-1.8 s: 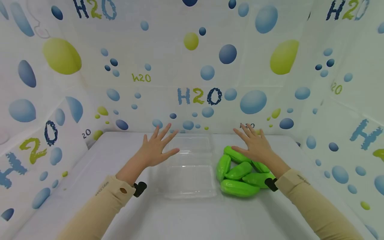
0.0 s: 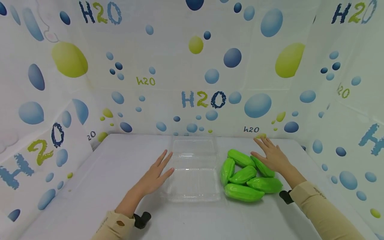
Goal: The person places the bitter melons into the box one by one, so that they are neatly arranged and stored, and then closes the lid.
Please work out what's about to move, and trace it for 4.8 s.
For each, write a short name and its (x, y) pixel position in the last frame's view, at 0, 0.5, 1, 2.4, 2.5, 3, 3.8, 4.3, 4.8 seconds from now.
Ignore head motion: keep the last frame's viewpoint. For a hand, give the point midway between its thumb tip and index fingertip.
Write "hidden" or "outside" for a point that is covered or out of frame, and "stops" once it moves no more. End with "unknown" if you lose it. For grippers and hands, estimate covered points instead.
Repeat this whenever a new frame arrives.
left hand: (168, 160) (165, 163) (165, 167) (165, 171) unknown
right hand: (249, 146) (250, 149) (253, 153) (254, 161) (254, 161) (255, 164) (255, 164) (256, 161) (256, 159)

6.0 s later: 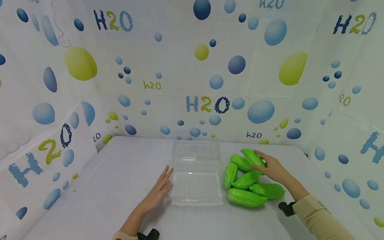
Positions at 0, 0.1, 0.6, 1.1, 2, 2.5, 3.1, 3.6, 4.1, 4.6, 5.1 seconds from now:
green bitter melon: (254, 161) (253, 161) (247, 160) (241, 160) (230, 160) (224, 160) (217, 161) (211, 164) (206, 167) (202, 170) (199, 174)
right hand: (248, 158) (247, 158) (241, 158) (235, 158) (223, 157) (217, 158) (209, 159) (204, 161) (199, 164) (195, 167) (192, 172)

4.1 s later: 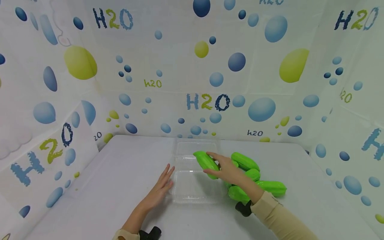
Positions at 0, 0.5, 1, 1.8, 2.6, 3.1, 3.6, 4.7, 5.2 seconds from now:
green bitter melon: (207, 165) (203, 168) (200, 172) (195, 177) (190, 181) (188, 182) (186, 182) (180, 182) (180, 182)
right hand: (200, 162) (196, 165) (193, 170) (188, 174) (183, 178) (180, 178) (180, 175) (177, 175) (181, 169)

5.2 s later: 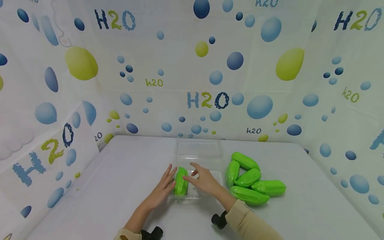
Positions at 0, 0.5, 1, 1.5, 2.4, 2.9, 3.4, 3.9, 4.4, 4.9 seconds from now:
right hand: (182, 169) (186, 165) (192, 163) (200, 161) (220, 155) (225, 154) (230, 154) (237, 154) (240, 153) (242, 154)

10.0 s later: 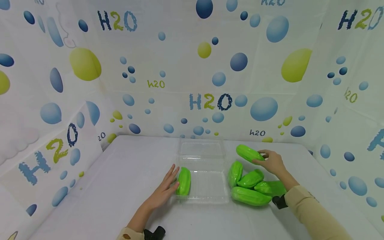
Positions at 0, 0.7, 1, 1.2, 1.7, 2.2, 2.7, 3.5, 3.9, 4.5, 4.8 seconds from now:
green bitter melon: (250, 155) (244, 153) (241, 153) (238, 154) (232, 154) (225, 155) (219, 157) (212, 162) (210, 163) (208, 167) (207, 168)
right hand: (250, 157) (244, 154) (241, 155) (239, 155) (232, 155) (226, 157) (219, 159) (212, 163) (210, 165) (207, 168) (207, 169)

